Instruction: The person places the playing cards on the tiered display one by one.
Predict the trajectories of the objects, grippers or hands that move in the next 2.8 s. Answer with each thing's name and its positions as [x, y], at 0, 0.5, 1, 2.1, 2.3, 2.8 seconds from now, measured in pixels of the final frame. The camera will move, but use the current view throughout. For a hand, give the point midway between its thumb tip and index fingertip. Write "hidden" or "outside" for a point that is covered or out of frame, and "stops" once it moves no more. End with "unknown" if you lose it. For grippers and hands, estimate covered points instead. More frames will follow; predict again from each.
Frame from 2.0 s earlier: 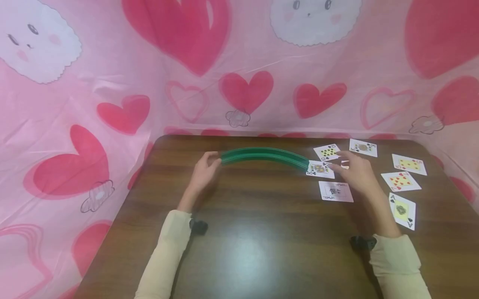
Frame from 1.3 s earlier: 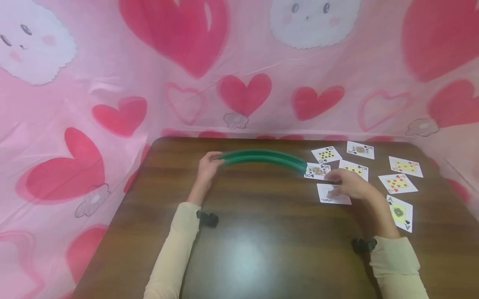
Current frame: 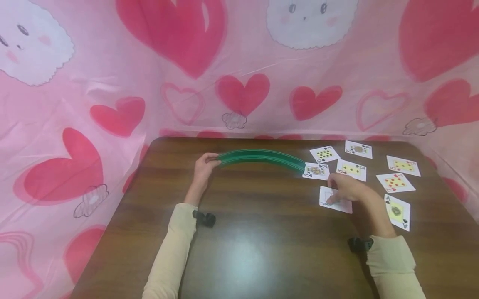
black-and-white joker card: [335, 199] [323, 181] [305, 158] [280, 135] [279, 131] [270, 126]
right hand: [330, 195] [325, 172] [314, 151] [291, 131] [290, 127] [282, 121]

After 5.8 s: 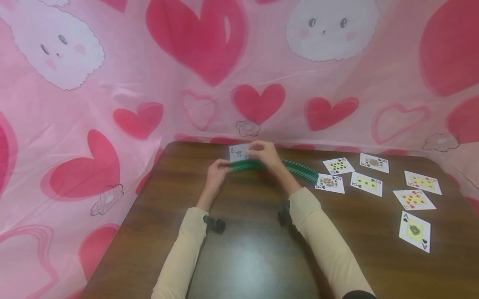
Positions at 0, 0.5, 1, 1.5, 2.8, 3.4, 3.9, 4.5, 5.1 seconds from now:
right hand: [247, 149] [248, 149] [262, 149] [284, 155] [332, 160] [335, 166] [331, 169] [329, 176] [333, 180]

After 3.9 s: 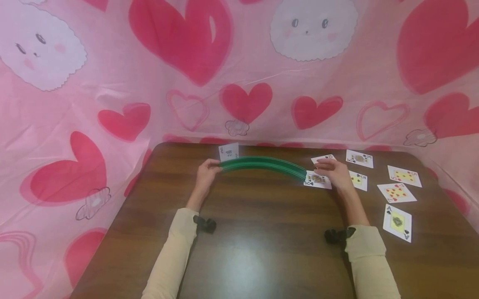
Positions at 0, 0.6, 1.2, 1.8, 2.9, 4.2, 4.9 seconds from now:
king of clubs card: [318, 179] [318, 180] [320, 182] [321, 183] [329, 170] [332, 157] [329, 152]
right hand: [318, 165] [317, 172] [320, 176] [321, 176] [335, 161] [341, 149] [338, 144]

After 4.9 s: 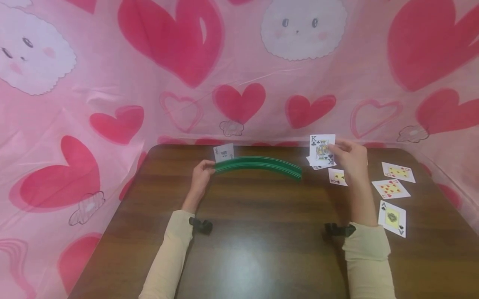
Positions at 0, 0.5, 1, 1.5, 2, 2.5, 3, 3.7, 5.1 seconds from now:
king of clubs card: [323, 150] [316, 146] [313, 144] [304, 140] [298, 139] [292, 139] [289, 139] [280, 141] [254, 139]
right hand: [331, 142] [324, 138] [321, 137] [313, 134] [307, 132] [300, 134] [297, 135] [289, 136] [263, 135]

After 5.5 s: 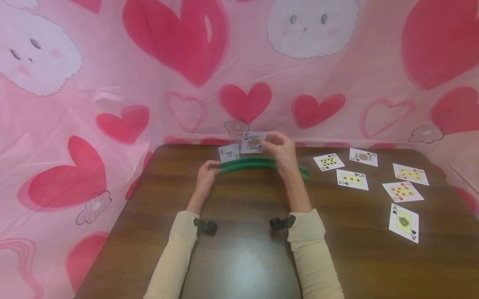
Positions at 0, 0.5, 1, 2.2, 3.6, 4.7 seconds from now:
king of clubs card: [253, 143] [247, 146] [244, 151] [235, 158] [232, 161] [233, 161]
right hand: [262, 139] [255, 142] [251, 147] [243, 153] [239, 156] [239, 157]

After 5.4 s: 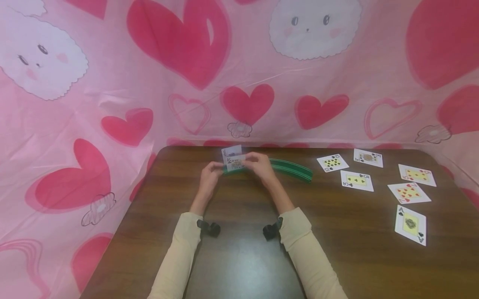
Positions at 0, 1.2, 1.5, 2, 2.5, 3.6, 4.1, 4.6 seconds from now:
right hand: [242, 159] [243, 159] [243, 159] [243, 159] [248, 156] [353, 158] [358, 171] [356, 181]

